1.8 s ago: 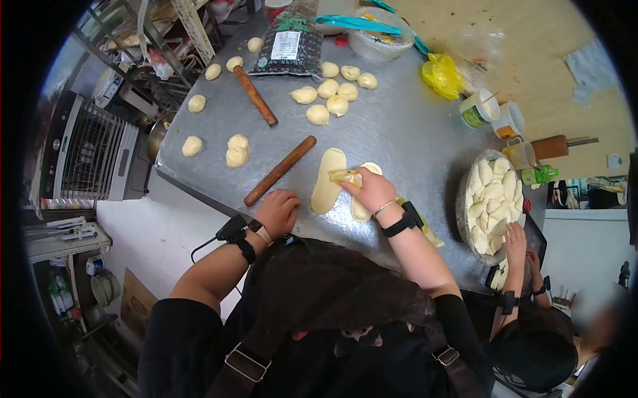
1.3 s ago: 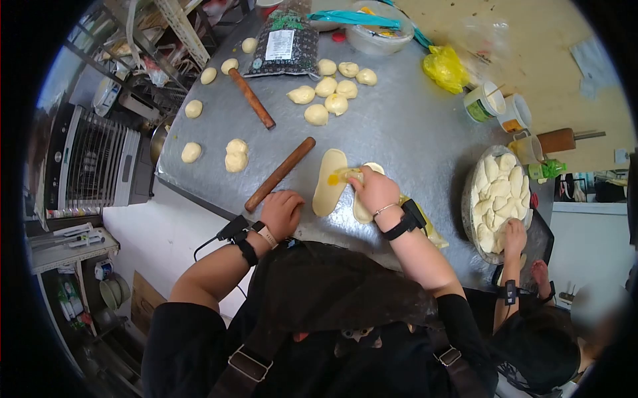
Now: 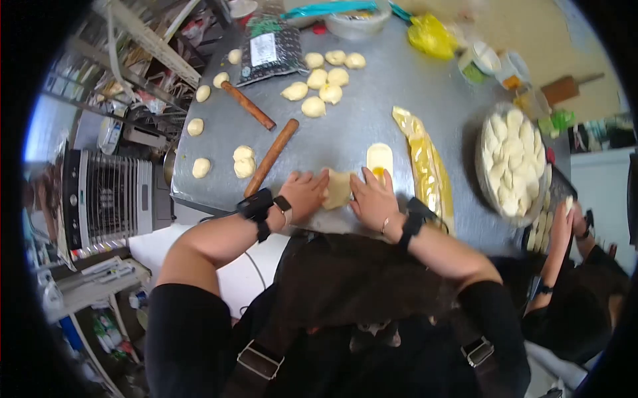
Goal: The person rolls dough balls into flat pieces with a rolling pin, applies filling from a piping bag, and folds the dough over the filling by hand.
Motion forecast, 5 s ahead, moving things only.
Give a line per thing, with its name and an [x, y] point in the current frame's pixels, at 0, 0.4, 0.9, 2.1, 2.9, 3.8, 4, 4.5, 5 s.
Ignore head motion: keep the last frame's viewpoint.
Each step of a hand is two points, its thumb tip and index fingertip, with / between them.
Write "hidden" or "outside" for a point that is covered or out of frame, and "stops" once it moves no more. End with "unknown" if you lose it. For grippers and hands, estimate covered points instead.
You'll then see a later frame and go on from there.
flat dough piece: [338, 189] [343, 186] [343, 186] [343, 186] [343, 186] [344, 186] [342, 187] [347, 187] [462, 197]
flat dough piece: [379, 164] [400, 186] [406, 198] [414, 202] [461, 230] [506, 189] [494, 186] [502, 187] [530, 196]
left hand: [321, 197]/[327, 179] [347, 155]/[343, 153] [367, 218]/[377, 209] [371, 224]/[386, 212] [417, 207]/[424, 186] [336, 195]/[339, 192] [341, 186]/[336, 175] [346, 197]/[340, 189] [456, 214]/[482, 172]
right hand: [351, 202]/[352, 181] [382, 160]/[382, 157] [393, 218]/[390, 209] [394, 223]/[388, 211] [436, 208]/[424, 203] [496, 179]/[496, 177] [482, 177]/[482, 177] [493, 174]/[493, 174] [467, 192]/[452, 179]

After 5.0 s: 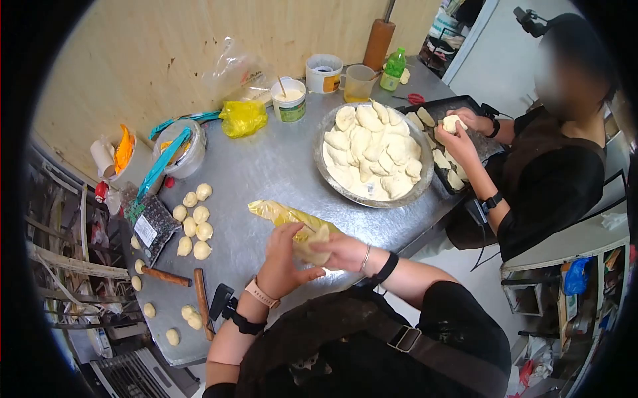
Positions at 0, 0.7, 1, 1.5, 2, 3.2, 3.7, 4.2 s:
flat dough piece: [313, 247] [364, 188] [360, 184] [356, 184] hidden hidden hidden hidden
dough ball: [203, 191] [203, 191] [203, 191] [203, 191] [203, 191] [235, 218] [261, 258] [274, 270]
dough ball: [190, 199] [190, 199] [190, 199] [190, 199] [190, 199] [230, 228] [245, 276] [255, 286]
left hand: [316, 264]/[301, 223] [270, 292]/[268, 287] [270, 292]/[270, 287] [267, 297]/[266, 292] [274, 291]/[273, 288] [226, 230]/[225, 223] [246, 284]/[237, 269] [254, 292]/[249, 278]
right hand: [316, 238]/[303, 236] [354, 184]/[356, 185] [358, 175]/[359, 180] [352, 187]/[358, 190] [355, 190]/[363, 197] [234, 237]/[232, 207] [260, 262]/[252, 255] [277, 281]/[255, 267]

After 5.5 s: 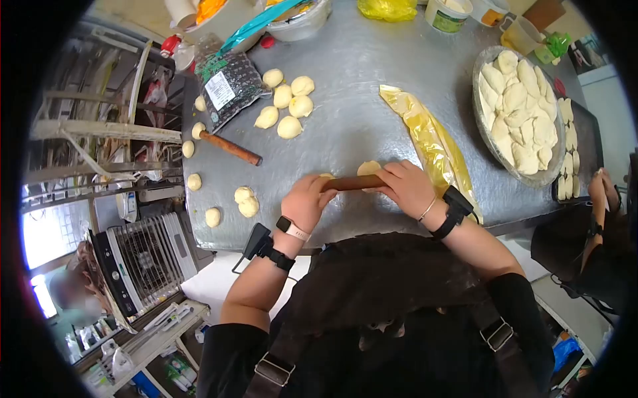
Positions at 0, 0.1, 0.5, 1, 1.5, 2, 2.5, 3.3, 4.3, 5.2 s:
piping bag of yellow filling: [435, 145] [435, 145] [435, 145] [435, 145] [435, 145] [435, 145] [435, 145] [435, 145] [435, 145] [442, 162]
wooden rolling pin: [355, 182] [354, 182] [335, 137] [348, 161] [359, 194] [376, 181] [398, 144] stops
left hand: [334, 193]/[329, 177] [331, 188]/[325, 173] [307, 105]/[296, 88] [328, 170]/[326, 157] [347, 198]/[332, 167] [242, 186]/[288, 153] [306, 144]/[280, 137] [307, 120]/[306, 125] [328, 226]/[328, 211] [306, 224]/[299, 214]
right hand: [380, 194]/[380, 174] [378, 190]/[376, 170] [347, 112]/[352, 94] [372, 160]/[370, 143] [373, 199]/[377, 167] [404, 209]/[405, 193] [415, 178]/[421, 160] [414, 178]/[416, 162] [345, 215]/[329, 202] [434, 145]/[438, 128]

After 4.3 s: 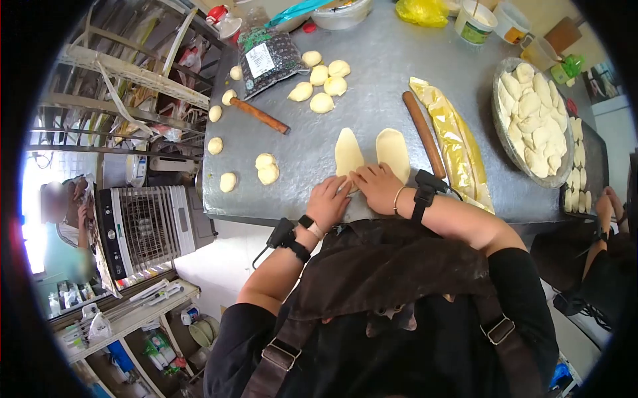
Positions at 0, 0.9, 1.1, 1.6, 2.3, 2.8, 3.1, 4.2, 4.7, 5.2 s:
piping bag of yellow filling: [457, 141] [459, 154] [471, 166] [440, 182] [455, 174] [408, 175] [408, 174] [452, 141] stops
dough ball: [348, 157] [347, 161] [347, 161] [347, 161] [347, 161] [347, 161] [347, 161] [349, 165] [347, 181] [351, 177]
left hand: [348, 200]/[350, 184] [325, 195]/[320, 184] [324, 195]/[320, 185] [323, 194]/[320, 185] [324, 194]/[321, 185] [325, 195]/[322, 187] [324, 196]/[321, 187] [339, 144]/[340, 139] [344, 206]/[342, 184] [334, 182]/[336, 171]
right hand: [366, 190]/[352, 174] [455, 138]/[459, 123] [464, 153]/[456, 135] [407, 159]/[417, 158] [423, 153]/[435, 151] [359, 158]/[371, 157] [358, 157]/[370, 157] [349, 144]/[349, 141] [360, 197]/[356, 175] [367, 182]/[366, 165]

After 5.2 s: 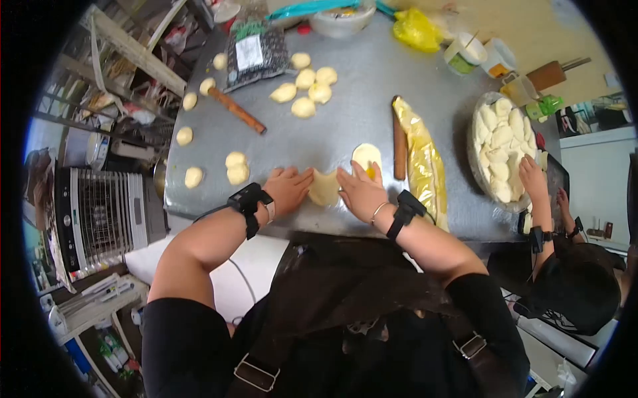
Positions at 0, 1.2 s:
dough ball: [367, 163] [384, 192]
left hand: [308, 190]/[310, 179] [356, 209]/[356, 191]
right hand: [341, 193]/[341, 176] [381, 211]/[383, 195]

